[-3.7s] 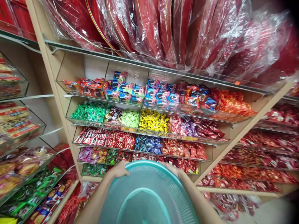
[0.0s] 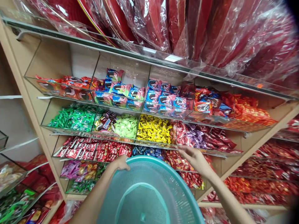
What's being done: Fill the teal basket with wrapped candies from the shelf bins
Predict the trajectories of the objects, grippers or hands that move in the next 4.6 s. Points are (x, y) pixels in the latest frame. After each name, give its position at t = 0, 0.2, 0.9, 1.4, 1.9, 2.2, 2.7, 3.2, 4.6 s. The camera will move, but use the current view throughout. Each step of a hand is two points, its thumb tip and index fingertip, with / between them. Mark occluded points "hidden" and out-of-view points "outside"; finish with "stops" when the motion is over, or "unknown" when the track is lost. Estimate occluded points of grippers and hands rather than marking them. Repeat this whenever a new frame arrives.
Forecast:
teal plastic basket: (149, 194) (149, 193) (150, 189) (151, 193) (150, 214) (151, 222) (151, 198) (142, 183) (150, 174)
handful of yellow wrapped candies: hidden hidden hidden hidden (143, 183) outside hidden hidden hidden
right hand: (179, 153)/(176, 149) (163, 145)/(160, 133) (156, 143)/(155, 135) (156, 137)/(156, 133) (144, 185)/(142, 179) outside outside unknown

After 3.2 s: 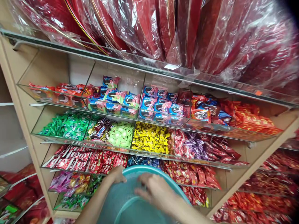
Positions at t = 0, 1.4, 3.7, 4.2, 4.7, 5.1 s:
teal plastic basket: (138, 200) (146, 188) (148, 199) (148, 201) (142, 199) (148, 196)

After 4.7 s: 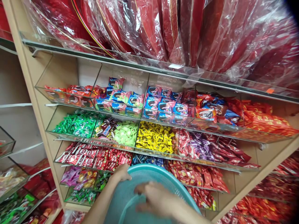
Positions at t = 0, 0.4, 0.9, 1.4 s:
teal plastic basket: (146, 197) (151, 194) stops

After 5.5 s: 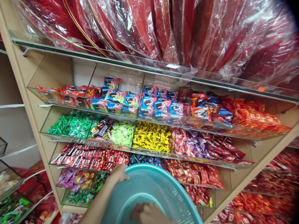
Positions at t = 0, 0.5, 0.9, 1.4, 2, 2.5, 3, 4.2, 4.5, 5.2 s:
teal plastic basket: (149, 197) (149, 193) (149, 192) (150, 193) (150, 193) (147, 194) (150, 206) (150, 223) (150, 223) (151, 221)
handful of yellow wrapped candies: hidden hidden hidden hidden (151, 131) (155, 131) (152, 175) outside outside outside
right hand: outside/(131, 223) (147, 138)/(153, 135) (139, 140)/(147, 132) (144, 137)/(148, 134) (148, 129)/(150, 131) (157, 126)/(157, 132) (152, 171)/(149, 170) outside outside outside

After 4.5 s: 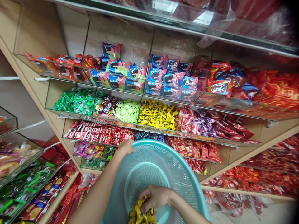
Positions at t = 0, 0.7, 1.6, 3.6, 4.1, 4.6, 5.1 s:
teal plastic basket: (153, 184) (153, 182) (154, 181) (154, 173) (155, 170) stops
right hand: (141, 215)/(138, 209) outside/(136, 213) (135, 213)/(134, 208) unknown

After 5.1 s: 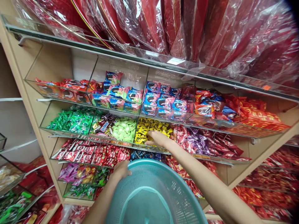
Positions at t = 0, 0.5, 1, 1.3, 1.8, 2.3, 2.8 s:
right hand: (145, 143)/(148, 137) (148, 145)/(147, 137) (149, 144)/(147, 136) (150, 141)/(147, 135) (152, 135)/(150, 129) (148, 141)/(147, 135) (148, 139)/(148, 135)

